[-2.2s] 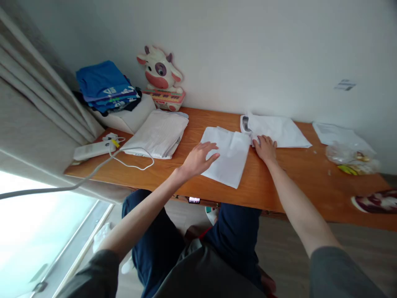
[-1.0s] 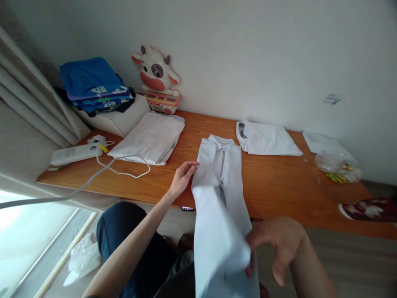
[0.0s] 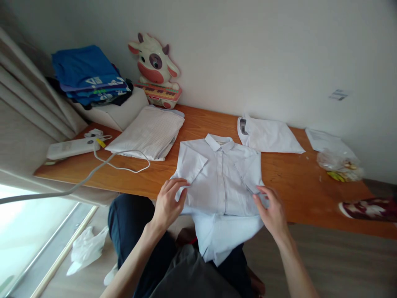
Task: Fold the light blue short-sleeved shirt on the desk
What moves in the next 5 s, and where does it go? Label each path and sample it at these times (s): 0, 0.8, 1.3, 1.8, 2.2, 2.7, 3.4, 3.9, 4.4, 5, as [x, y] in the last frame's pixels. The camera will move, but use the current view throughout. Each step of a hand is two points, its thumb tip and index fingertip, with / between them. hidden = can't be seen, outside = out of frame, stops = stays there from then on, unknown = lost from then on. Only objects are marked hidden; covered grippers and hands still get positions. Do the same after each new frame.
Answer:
light blue short-sleeved shirt: [220, 190] [220, 187] [221, 196] [222, 199] [221, 207] [222, 199] [227, 206] [233, 215] [232, 212] [236, 220]
left hand: [184, 189]/[188, 183] [176, 212]/[171, 208] [179, 207]/[178, 210] unknown
right hand: [258, 196]/[259, 186] [235, 231]/[230, 216] [271, 252]/[280, 260] [256, 244]/[254, 240] [279, 262]/[283, 264] [197, 169]/[195, 169] [201, 164]/[197, 154] [222, 169]/[215, 160] [210, 160]/[202, 150] [199, 162]/[195, 151]

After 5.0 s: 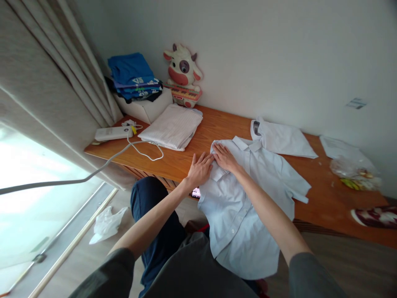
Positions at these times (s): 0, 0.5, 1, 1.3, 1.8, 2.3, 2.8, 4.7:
light blue short-sleeved shirt: [248, 201] [242, 196] [243, 181] [244, 177] [240, 171] [238, 182] [237, 193] [248, 189]
left hand: [212, 165]/[216, 157] [219, 160]/[221, 151] [225, 161]/[218, 147] [226, 159]/[215, 145] [224, 161]/[213, 144] [223, 154]/[211, 140] [200, 200]/[197, 197] [242, 275]/[242, 267]
right hand: [214, 154]/[212, 145] [289, 179]/[294, 172] [301, 171]/[299, 170] [271, 170]/[265, 163] [260, 168]/[269, 161] [259, 161]/[268, 153] [235, 174]/[232, 174] [236, 153]/[236, 140]

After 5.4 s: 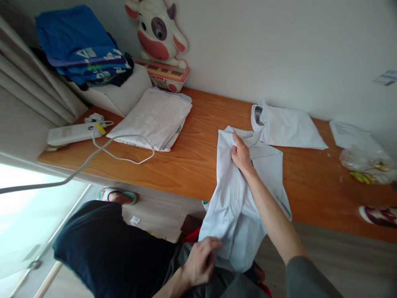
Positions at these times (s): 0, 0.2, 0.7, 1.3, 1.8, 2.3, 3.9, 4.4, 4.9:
left hand: [213, 254]/[222, 243] [218, 235]/[207, 219] [202, 228]/[201, 230] [200, 238]/[201, 223] [189, 245]/[191, 243] unknown
right hand: [234, 147]/[233, 131] [235, 147]/[233, 131] [234, 147]/[234, 130] [234, 147]/[233, 131] [234, 147]/[233, 131] [233, 148]/[234, 131] [213, 259]/[217, 272] [218, 264]/[224, 276] [233, 219]/[234, 221]

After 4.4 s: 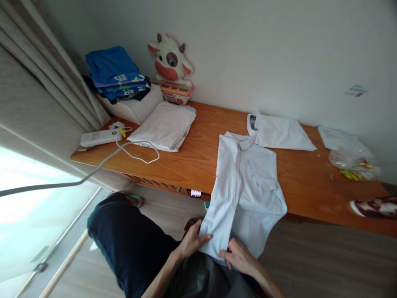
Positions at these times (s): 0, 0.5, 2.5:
left hand: [212, 236]/[208, 229] [209, 227]/[208, 231] unknown
right hand: [220, 252]/[226, 262] [233, 204]/[233, 208] [229, 152]/[234, 143]

